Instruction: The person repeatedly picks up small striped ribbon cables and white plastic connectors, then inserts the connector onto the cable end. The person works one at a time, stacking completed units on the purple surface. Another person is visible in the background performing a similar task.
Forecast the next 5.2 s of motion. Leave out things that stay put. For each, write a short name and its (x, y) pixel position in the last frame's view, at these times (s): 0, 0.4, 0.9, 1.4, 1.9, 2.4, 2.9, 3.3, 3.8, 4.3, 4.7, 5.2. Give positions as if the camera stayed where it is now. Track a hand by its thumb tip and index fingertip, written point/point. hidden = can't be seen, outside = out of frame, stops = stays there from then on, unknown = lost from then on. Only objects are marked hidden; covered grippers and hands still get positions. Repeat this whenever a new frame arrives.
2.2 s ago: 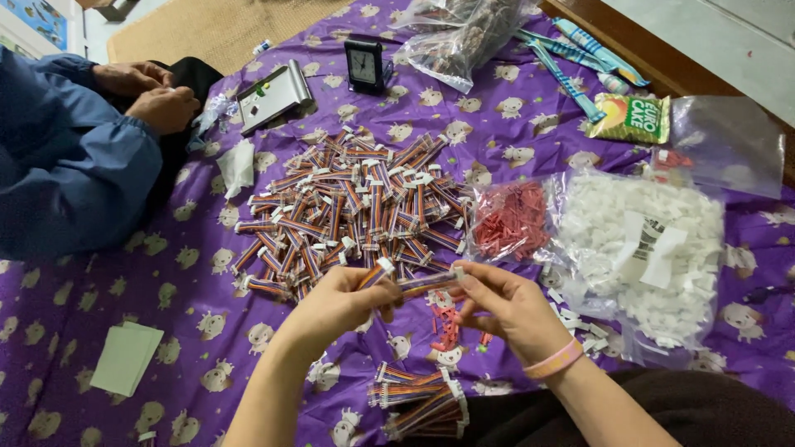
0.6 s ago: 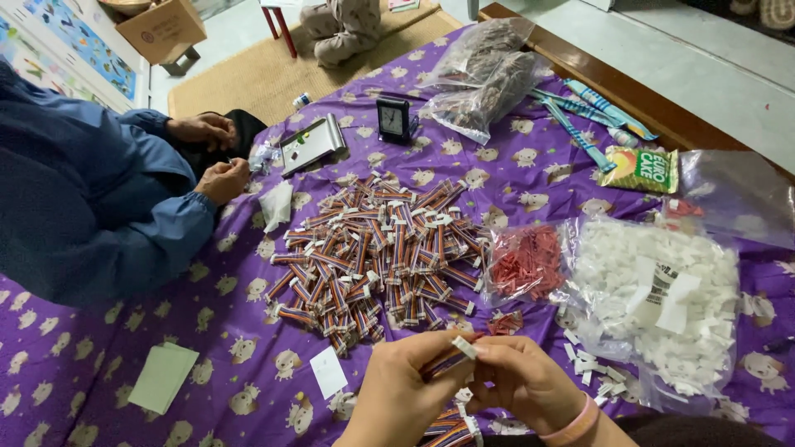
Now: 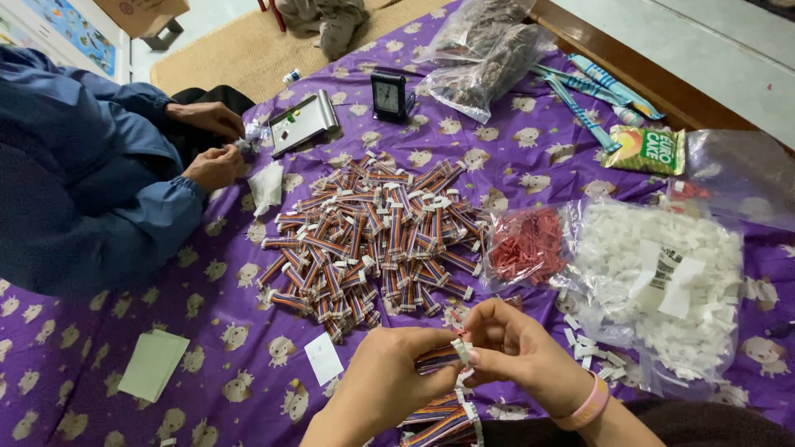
striped ribbon cable with white connector: (440, 358) (456, 357) (454, 361) (455, 352) (457, 358) (451, 358) (450, 377) (434, 405) (433, 411) hidden hidden hidden
striped ribbon cable: hidden hidden hidden hidden (469, 373) (463, 370) (455, 385) (435, 410) (433, 416) hidden hidden hidden
striped ribbon cable with white connector: hidden hidden hidden hidden hidden hidden hidden hidden (345, 259) (408, 287) (453, 322) (452, 313)
striped ribbon cable: hidden hidden hidden hidden hidden hidden hidden hidden hidden (480, 302) (501, 285) (469, 320)
left hand: (451, 366)/(466, 340) (448, 364)/(442, 356) (463, 362)/(463, 333) (472, 358)/(474, 327) (473, 366)/(482, 348) (467, 363)/(474, 353) (465, 391)/(447, 383) (345, 290)/(336, 289) (353, 273)/(353, 276) (436, 292)/(434, 315) (439, 331)/(448, 327) (471, 324)/(470, 328)
right hand: (464, 356)/(469, 334) (465, 350)/(473, 329) (470, 349)/(469, 370) (478, 347)/(470, 364) (473, 358)/(464, 371) (468, 358)/(452, 361) (454, 387)/(471, 407) (464, 408)/(510, 424) (472, 342)/(455, 333) (520, 294)/(509, 287) (538, 284)/(535, 277) (482, 326)/(471, 317)

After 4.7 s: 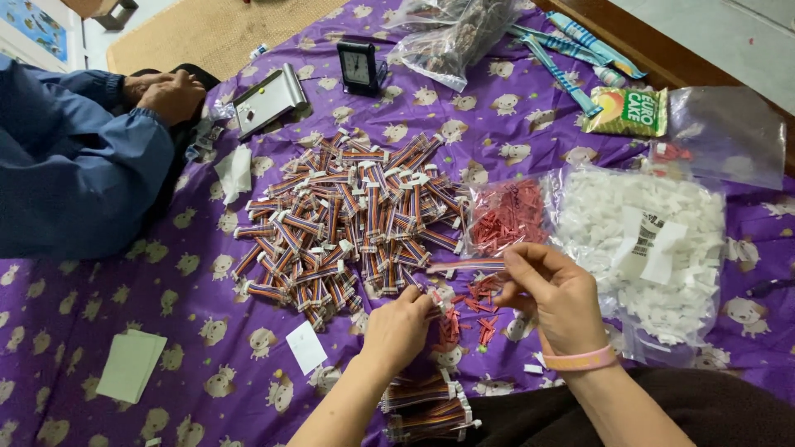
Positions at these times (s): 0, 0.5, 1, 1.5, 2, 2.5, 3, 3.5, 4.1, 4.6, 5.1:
striped ribbon cable with white connector: (429, 302) (417, 297) (403, 332) (404, 334) (409, 340) (412, 337) (412, 342) (421, 380) (424, 386) hidden hidden
striped ribbon cable: (467, 264) (437, 302) (436, 318) (435, 335) (433, 353) (431, 353) (429, 354) (421, 384) (424, 391) hidden hidden
striped ribbon cable with white connector: hidden hidden hidden hidden hidden hidden hidden hidden (326, 258) (422, 275) (434, 278)
left hand: (415, 312)/(424, 307) (439, 306)/(438, 310) (424, 335)/(428, 318) (433, 334)/(437, 313) (418, 340)/(437, 306) (433, 345)/(438, 322) (440, 350)/(446, 331) (324, 270)/(336, 264) (342, 268)/(335, 266) (439, 286)/(430, 293) (442, 284)/(435, 295)
right hand: (506, 260)/(504, 253) (452, 307)/(442, 298) (438, 320)/(436, 285) (440, 322)/(438, 341) (437, 325)/(429, 339) (430, 337)/(439, 363) (433, 345)/(444, 374) (455, 393)/(486, 394) (457, 342)/(487, 361) (458, 317)/(447, 322) (456, 312)/(446, 316)

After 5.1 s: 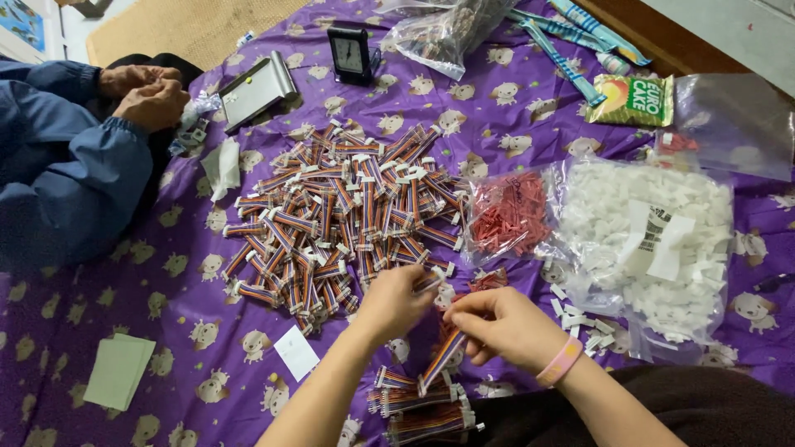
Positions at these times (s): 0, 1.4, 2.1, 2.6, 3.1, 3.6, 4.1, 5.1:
striped ribbon cable with white connector: (429, 282) (410, 334) (418, 342) (419, 348) (415, 347) (418, 348) (419, 388) hidden
striped ribbon cable: (442, 358) (423, 378) hidden hidden (441, 355) (438, 364) (426, 415) hidden
striped ribbon cable with white connector: hidden hidden hidden hidden hidden hidden (294, 282) (442, 309)
small red plastic clip: (456, 299) (451, 301) (450, 308) (449, 314) (439, 328) hidden hidden hidden
left hand: (437, 288)/(430, 300) (439, 340)/(440, 320) (430, 347)/(439, 313) (445, 350)/(447, 318) (438, 349)/(449, 328) (440, 358)/(442, 338) (312, 289)/(300, 286) (440, 324)/(436, 307)
right hand: (452, 320)/(442, 323) (437, 324)/(432, 334) (443, 325)/(441, 323) (445, 330)/(445, 358) (437, 337)/(442, 361) (438, 348)/(433, 365) (447, 394)/(482, 405) (466, 275)/(460, 283)

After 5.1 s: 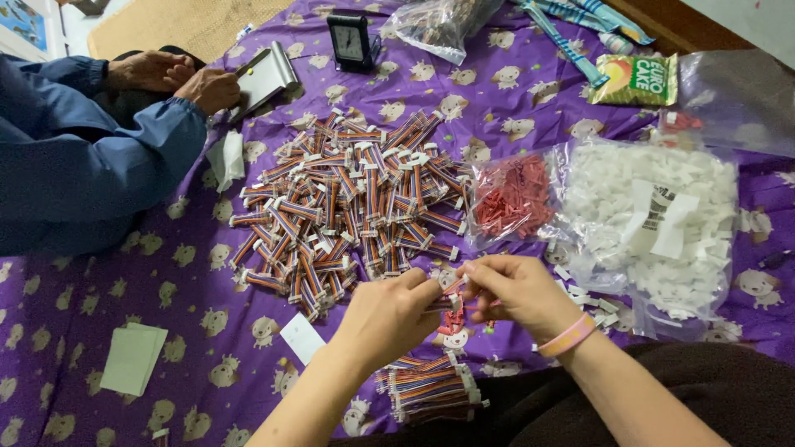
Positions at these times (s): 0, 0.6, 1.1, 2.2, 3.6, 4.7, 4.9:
striped ribbon cable with white connector: (440, 298) (432, 314) (419, 277) (420, 319) (423, 322) (422, 398) (422, 398)
striped ribbon cable: (447, 289) (463, 260) (435, 332) hidden (442, 337) (411, 402) (411, 402)
striped ribbon cable with white connector: hidden hidden hidden hidden hidden (438, 238) (436, 269)
left hand: (438, 312)/(434, 296) (430, 323)/(424, 321) (445, 285)/(427, 305) (441, 326)/(442, 294) (447, 328)/(450, 311) (451, 243)/(455, 237) (460, 281)/(460, 288)
right hand: (463, 264)/(458, 272) (498, 254)/(486, 254) (446, 306)/(437, 307) (450, 307)/(450, 285) (442, 323)/(429, 328) (461, 277)/(469, 225) (465, 279)/(458, 273)

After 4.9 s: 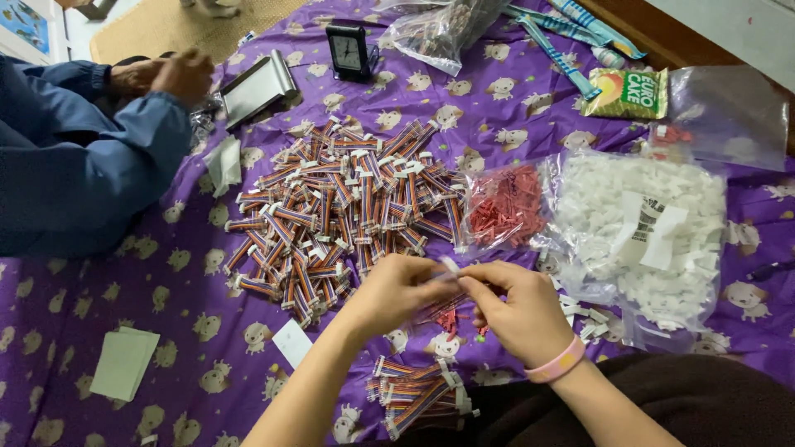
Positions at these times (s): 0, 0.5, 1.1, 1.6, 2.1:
striped ribbon cable with white connector: (435, 273) (417, 313) (398, 323) (399, 328) (395, 329)
striped ribbon cable: (437, 307) (443, 326) (418, 346) (421, 348) hidden
left hand: (459, 286)/(458, 293) (410, 314)/(406, 323) (398, 338)/(414, 322) (393, 348)/(414, 320) (408, 335)/(411, 317)
right hand: (464, 284)/(456, 277) (464, 300)/(453, 302) (417, 325)/(408, 323) (425, 329)/(414, 326) (425, 318)/(424, 307)

